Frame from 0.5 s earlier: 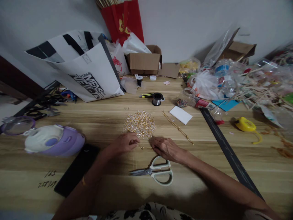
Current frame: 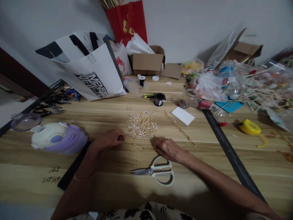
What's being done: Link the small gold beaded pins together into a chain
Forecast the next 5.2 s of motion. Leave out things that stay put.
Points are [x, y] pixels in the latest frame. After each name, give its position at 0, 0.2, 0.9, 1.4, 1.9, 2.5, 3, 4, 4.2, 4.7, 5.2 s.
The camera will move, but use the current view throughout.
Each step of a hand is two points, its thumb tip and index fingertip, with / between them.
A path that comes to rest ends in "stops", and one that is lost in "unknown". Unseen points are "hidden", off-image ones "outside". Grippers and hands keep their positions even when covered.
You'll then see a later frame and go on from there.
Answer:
left hand: [120, 142]/[122, 142] [119, 141]/[121, 141] [117, 140]/[119, 140] [115, 140]/[117, 140] stops

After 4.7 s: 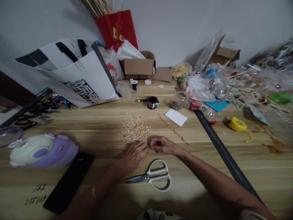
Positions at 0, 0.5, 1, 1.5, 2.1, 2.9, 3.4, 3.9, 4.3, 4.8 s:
right hand: [150, 148]/[153, 149] [150, 148]/[153, 149] [150, 148]/[153, 149] [154, 135]/[154, 136] [152, 131]/[151, 132] [156, 126]/[155, 127] [153, 113]/[154, 114] [153, 113]/[153, 113] [149, 113]/[149, 112] [155, 117]/[155, 117]

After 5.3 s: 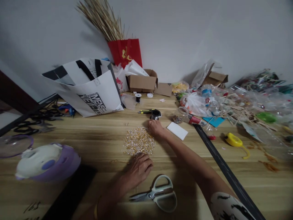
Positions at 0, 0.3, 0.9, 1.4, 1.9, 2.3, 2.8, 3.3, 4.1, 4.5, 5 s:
short gold beaded pin chain: [116, 161] [116, 161] [123, 160] [139, 164] [139, 164] [139, 164] [139, 164] [139, 164] hidden hidden hidden
small gold beaded pin: hidden hidden hidden hidden hidden hidden hidden [156, 133] [155, 147] hidden hidden
left hand: [152, 166]/[152, 169] [152, 166]/[151, 169] [154, 162]/[153, 166] [140, 141]/[143, 143] [149, 131]/[154, 129] [152, 128]/[152, 130] [153, 131]/[152, 133] [156, 135]/[155, 138] [154, 150]/[154, 154] [155, 160]/[155, 165] [153, 161]/[154, 164]
right hand: [150, 125]/[150, 126] [155, 130]/[155, 130] [159, 132]/[157, 131] [159, 135]/[158, 132] [161, 137]/[159, 132] [161, 137]/[159, 131] [161, 137]/[159, 132] [160, 140]/[156, 137] [158, 151]/[157, 152] [160, 164]/[159, 166] [161, 164]/[160, 167]

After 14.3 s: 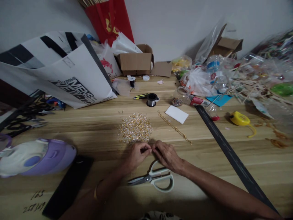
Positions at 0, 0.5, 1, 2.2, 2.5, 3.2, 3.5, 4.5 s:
right hand: [154, 150]/[153, 151] [155, 150]/[154, 152] [155, 150]/[155, 152] [155, 152]/[155, 154] [155, 152]/[155, 154] [154, 151]/[155, 153] [153, 151]/[154, 153] [155, 153]/[149, 145]

